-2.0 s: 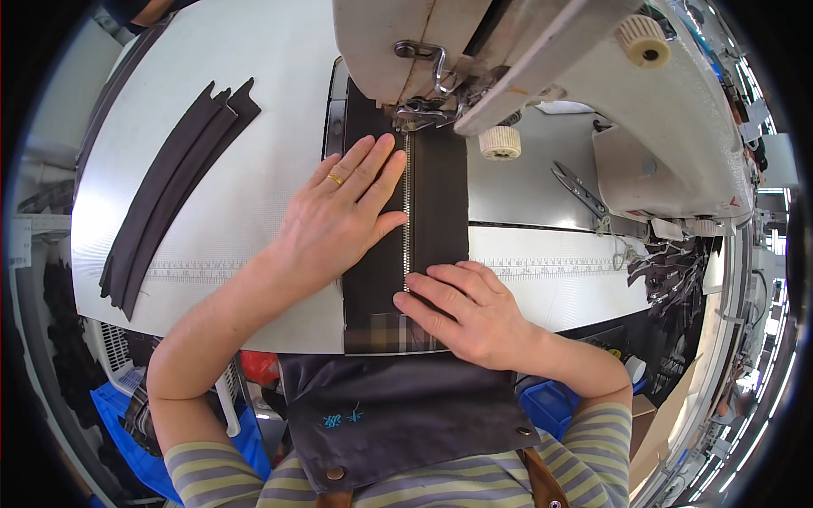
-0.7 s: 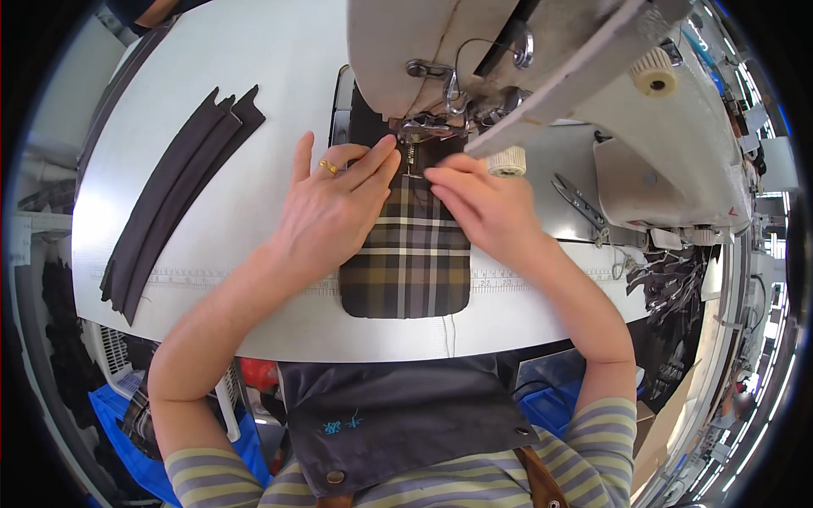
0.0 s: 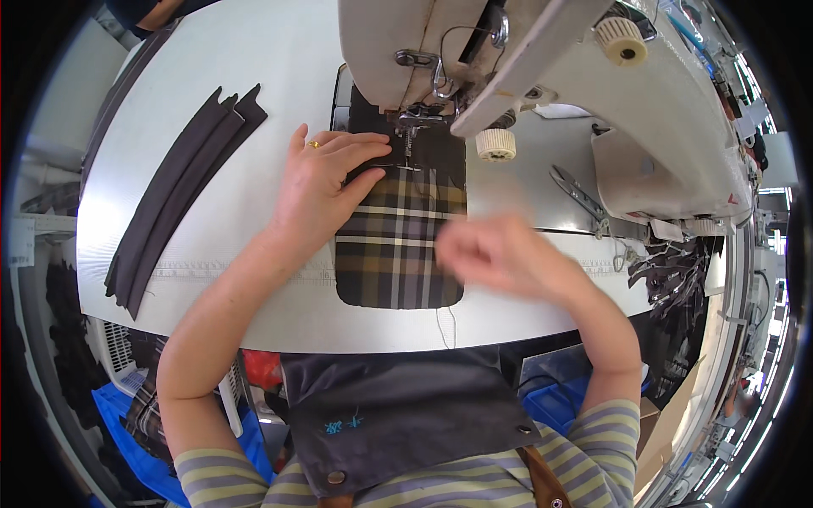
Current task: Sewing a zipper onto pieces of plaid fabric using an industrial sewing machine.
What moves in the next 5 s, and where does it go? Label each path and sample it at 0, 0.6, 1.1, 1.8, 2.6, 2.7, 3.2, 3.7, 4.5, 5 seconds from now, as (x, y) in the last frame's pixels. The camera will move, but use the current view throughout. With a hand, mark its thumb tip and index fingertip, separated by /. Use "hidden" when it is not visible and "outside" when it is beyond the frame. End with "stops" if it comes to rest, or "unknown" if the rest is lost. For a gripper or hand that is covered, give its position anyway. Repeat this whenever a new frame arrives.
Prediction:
plaid panel with dark lining and sewn zipper: (404, 203) (404, 209) (403, 206) (404, 211) (380, 178) (368, 186) (383, 231) (370, 232) (396, 214) (393, 214)
left hand: (374, 172)/(382, 151) (380, 146)/(380, 140) (377, 145)/(382, 136) (388, 161)/(396, 147) (383, 144)/(390, 141) (378, 142)/(386, 140) (385, 141)/(390, 137) (389, 134)/(392, 133) (384, 154)/(389, 149) (385, 142)/(390, 138)
right hand: (446, 271)/(439, 260) (426, 173)/(427, 157) (457, 376)/(456, 373) (415, 168)/(418, 158) (378, 214)/(372, 197) (379, 199)/(378, 183) (389, 253)/(378, 198) (372, 271)/(362, 186) (432, 201)/(416, 178) (410, 207)/(398, 165)

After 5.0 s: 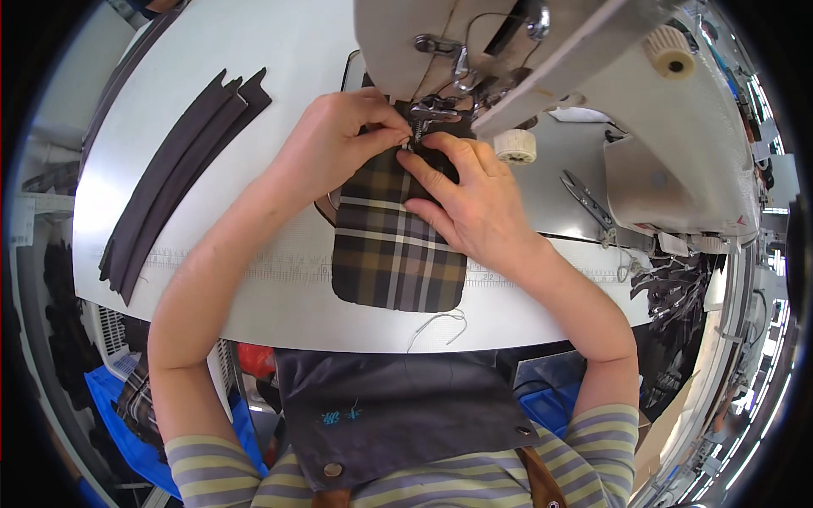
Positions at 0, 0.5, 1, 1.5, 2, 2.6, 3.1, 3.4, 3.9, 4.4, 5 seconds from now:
plaid panel with dark lining and sewn zipper: (398, 210) (397, 214) (396, 213) (395, 211) (406, 207) (408, 200) (410, 194) (411, 193) (409, 192) (412, 189) (346, 113)
metal thread snips: (588, 203) (588, 203) (588, 203) (588, 203) (588, 203) (588, 203) (588, 203) (588, 203) (588, 203) (588, 203) (604, 196)
left hand: (393, 134)/(399, 130) (397, 137)/(402, 133) (398, 136)/(403, 133) (384, 152)/(397, 143) (382, 161)/(397, 150) (377, 150)/(400, 142) (373, 139)/(398, 132) (368, 135)/(396, 128) (367, 135)/(394, 127) (372, 130)/(390, 119) (374, 154)/(368, 150)
right hand: (415, 203)/(405, 158) (418, 205)/(402, 162) (416, 204)/(405, 152) (419, 204)/(411, 166) (452, 186)/(423, 155) (456, 175)/(419, 150) (457, 166)/(421, 143) (458, 164)/(420, 139) (464, 161)/(432, 142) (463, 176)/(442, 148) (601, 203)/(600, 196)

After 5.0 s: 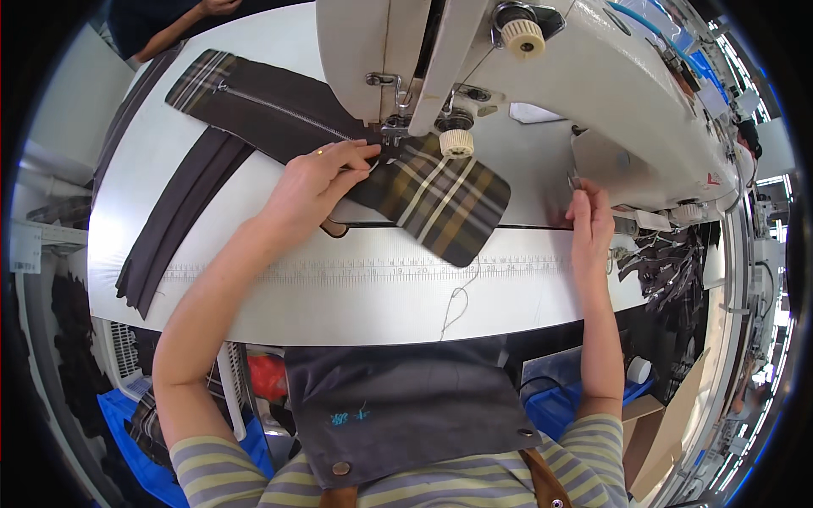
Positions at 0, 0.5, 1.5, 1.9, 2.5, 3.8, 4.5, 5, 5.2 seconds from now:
plaid panel with dark lining and sewn zipper: (337, 137) (311, 222) (329, 224) (366, 231) (361, 220) hidden hidden hidden hidden
metal thread snips: (574, 185) (397, 246) (528, 193) stops
plaid panel with open zipper slot: hidden hidden hidden hidden hidden (180, 387) (181, 388) (160, 376) (198, 448)
left hand: (362, 171)/(357, 168) (336, 327)/(337, 326) (363, 337)/(364, 323) (348, 203)/(353, 181) (339, 207)/(335, 185) (217, 326)/(210, 317) (199, 317)/(193, 312) (117, 357)/(117, 353) (236, 344)/(228, 347)
right hand: (574, 193)/(573, 187) (414, 245)/(407, 225) (425, 316)/(437, 288) (408, 353)/(399, 347) (525, 207)/(516, 183) (549, 186)/(544, 164) (551, 186)/(547, 166) (507, 230)/(518, 183) (359, 410)/(330, 295)

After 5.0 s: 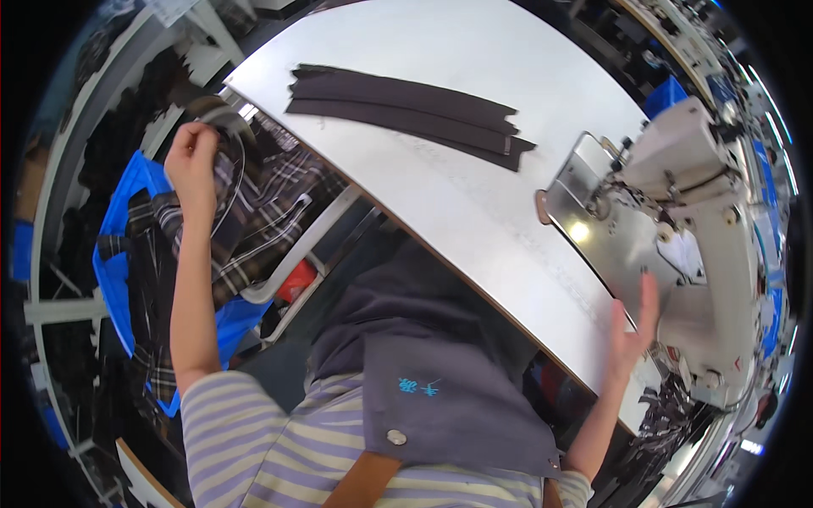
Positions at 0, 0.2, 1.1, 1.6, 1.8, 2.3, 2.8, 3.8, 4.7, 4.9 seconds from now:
plaid panel with open zipper slot: (231, 190) (355, 267) (558, 264) (528, 242) (543, 232) (559, 247) (565, 246) (559, 250) (540, 261) (532, 242)
left hand: (208, 136)/(212, 134) (455, 216)/(468, 211) (544, 146)/(558, 99) (561, 183)/(569, 165) (575, 144)/(575, 139) (558, 204)/(567, 188) (559, 217)/(578, 199) (560, 216)/(577, 198) (549, 209)/(569, 194) (536, 195)/(556, 183)
right hand: (614, 299)/(638, 274) (496, 345)/(528, 246) (546, 299)/(583, 260) (553, 266)/(555, 241) (569, 235)/(569, 217) (601, 246)/(603, 231) (601, 246)/(605, 247) (617, 225)/(620, 228) (625, 237)/(628, 233) (636, 353)/(641, 351)

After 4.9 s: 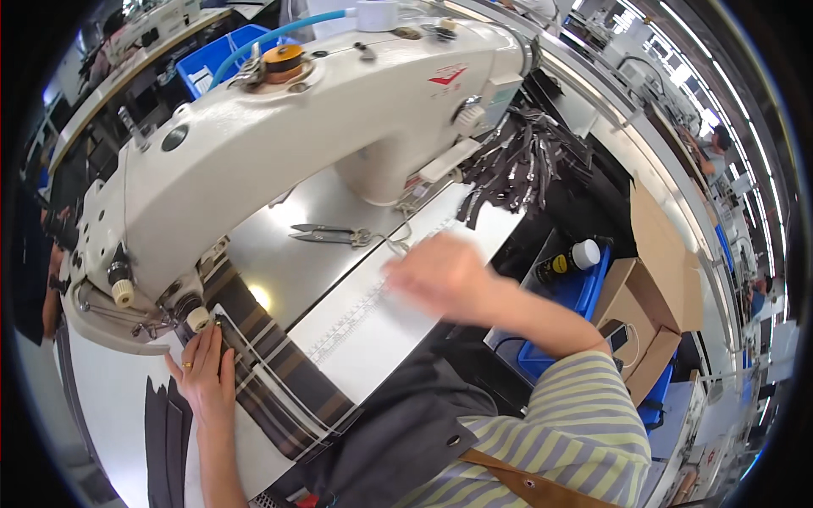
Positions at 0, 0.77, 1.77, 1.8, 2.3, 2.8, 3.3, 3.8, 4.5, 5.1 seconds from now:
plaid panel with open zipper slot: (269, 362) (256, 371) (256, 371) (256, 371) (256, 371) (266, 372) (262, 374) (258, 371) (257, 376) (245, 380)
dark zipper with metal teeth: hidden (348, 362) (304, 394) (305, 394) (276, 370) (278, 360) stops
left hand: (224, 355)/(212, 331) (349, 409)/(364, 390) (357, 453)/(373, 442) (357, 451)/(373, 440) (229, 365)/(229, 348) (233, 345)/(225, 329) (224, 342)/(223, 328) (231, 343)/(226, 329) (231, 341)/(226, 325) (170, 425)/(146, 404)
right hand: (403, 265)/(401, 259) (374, 397)/(350, 387) (310, 375)/(274, 376) (306, 370)/(271, 372) (249, 317)/(232, 320) (252, 315)/(235, 317) (255, 317)/(237, 319) (251, 318)/(235, 317) (257, 312)/(236, 311) (248, 320)/(232, 312)

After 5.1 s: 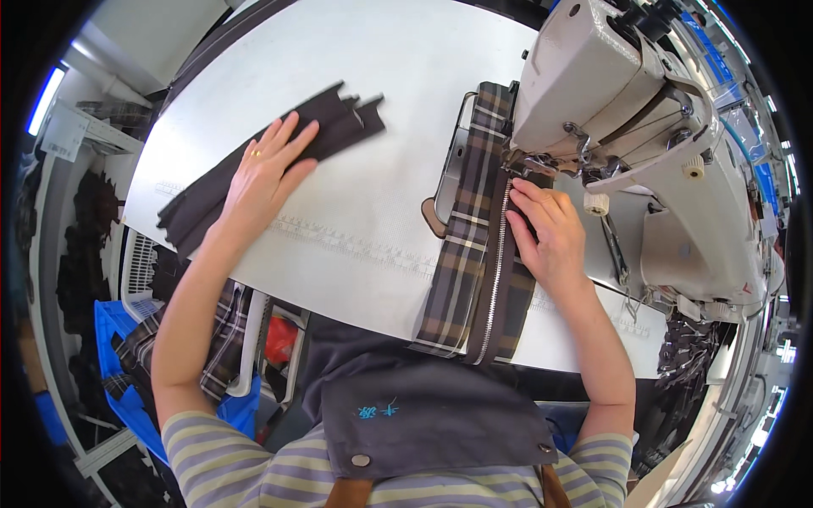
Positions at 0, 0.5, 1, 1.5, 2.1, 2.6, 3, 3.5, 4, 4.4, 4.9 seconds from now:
plaid panel with open zipper slot: (473, 235) (473, 235) (473, 235) (473, 235) (473, 235) (473, 235) (473, 235) (473, 235) (524, 281) (523, 280) (526, 268)
stack of dark fabric strips: (260, 159) (271, 140) (283, 137) stops
single dark fabric strip: hidden (310, 96) (301, 222) (323, 301) (445, 272) (441, 264) (437, 263) (437, 262) (438, 266) (436, 265) (438, 259)
left hand: (311, 166)/(314, 126) (312, 101)/(307, 93) (328, 244)/(333, 235) (292, 298)/(352, 291) (468, 203)/(504, 184) (461, 201)/(494, 186) (465, 202)/(496, 188) (463, 199)/(494, 187) (445, 218)/(500, 199) (466, 218)/(502, 190) (479, 224)/(508, 189)

